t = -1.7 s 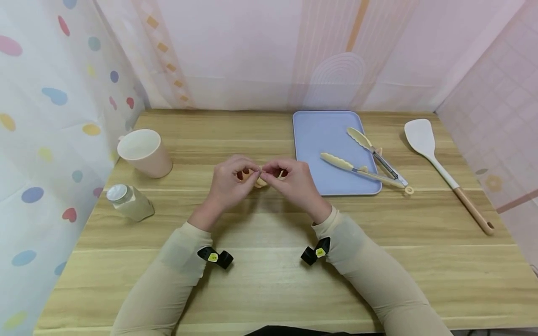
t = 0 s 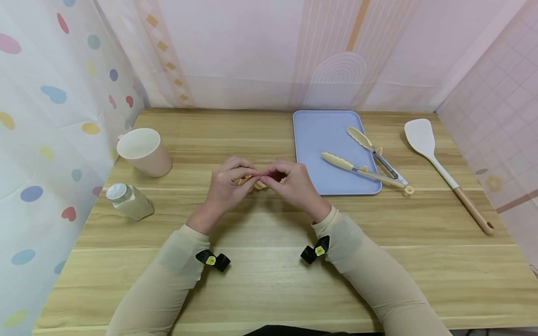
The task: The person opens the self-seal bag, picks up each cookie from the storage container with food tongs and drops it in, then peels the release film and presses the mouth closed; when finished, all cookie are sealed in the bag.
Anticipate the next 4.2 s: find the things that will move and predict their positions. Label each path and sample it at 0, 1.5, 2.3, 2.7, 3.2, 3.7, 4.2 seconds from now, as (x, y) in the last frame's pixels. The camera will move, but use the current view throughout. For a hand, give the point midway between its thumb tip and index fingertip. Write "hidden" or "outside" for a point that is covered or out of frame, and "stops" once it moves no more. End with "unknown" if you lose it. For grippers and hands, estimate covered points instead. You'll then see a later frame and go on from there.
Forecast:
clear self-seal bag of cookies: (259, 183) (245, 175) (243, 175) (243, 174) (245, 175) (256, 181) (253, 177)
left hand: (248, 174) (250, 182) (252, 182) (250, 184) (252, 182) (238, 175) (226, 151)
right hand: (249, 177) (255, 181) (251, 181) (252, 181) (258, 178) (260, 163) (236, 147)

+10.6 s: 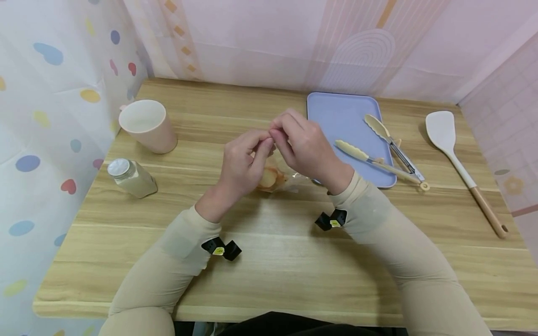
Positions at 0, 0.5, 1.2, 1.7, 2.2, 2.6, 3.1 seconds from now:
thin clear release film strip: hidden hidden hidden hidden hidden (280, 131) (305, 121)
right hand: (261, 133) (257, 134) (263, 136) (267, 133) (267, 129) (274, 123) (306, 109)

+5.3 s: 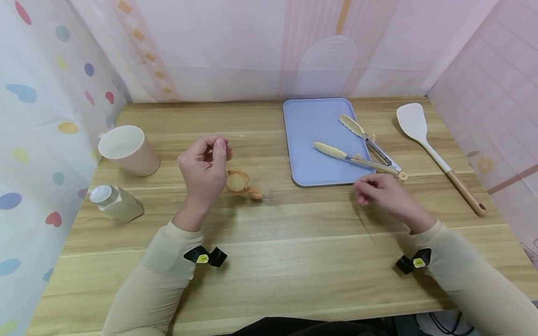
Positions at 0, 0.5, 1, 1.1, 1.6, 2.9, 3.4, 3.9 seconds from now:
clear self-seal bag of cookies: (249, 174) (248, 173) (249, 174) (249, 174) (249, 174) (261, 173) stops
thin clear release film strip: (364, 222) (368, 237) stops
right hand: (341, 187) (319, 183) (276, 168) (275, 167) (269, 174) (283, 143) stops

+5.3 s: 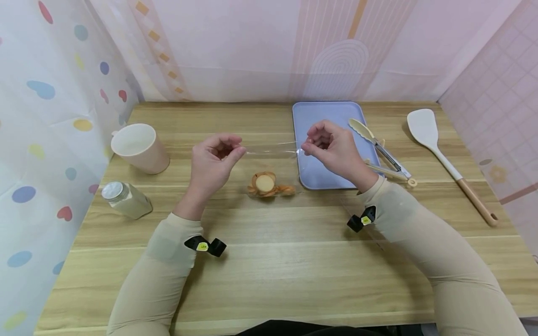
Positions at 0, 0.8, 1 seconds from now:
right hand: (293, 143) (287, 140) (266, 142)

